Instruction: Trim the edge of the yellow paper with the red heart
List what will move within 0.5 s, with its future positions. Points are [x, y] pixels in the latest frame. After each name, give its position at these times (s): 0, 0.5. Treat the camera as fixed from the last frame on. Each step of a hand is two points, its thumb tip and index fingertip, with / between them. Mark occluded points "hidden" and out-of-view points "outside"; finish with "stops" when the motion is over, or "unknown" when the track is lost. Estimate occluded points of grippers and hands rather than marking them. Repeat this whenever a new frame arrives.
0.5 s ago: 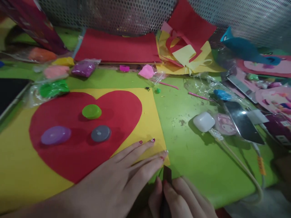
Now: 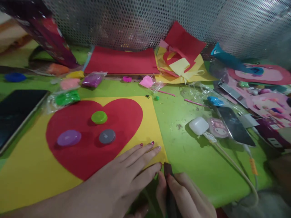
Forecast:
green utility knife: [170, 197] [183, 197]
right hand: [168, 175]/[165, 186] [174, 172]/[172, 180]

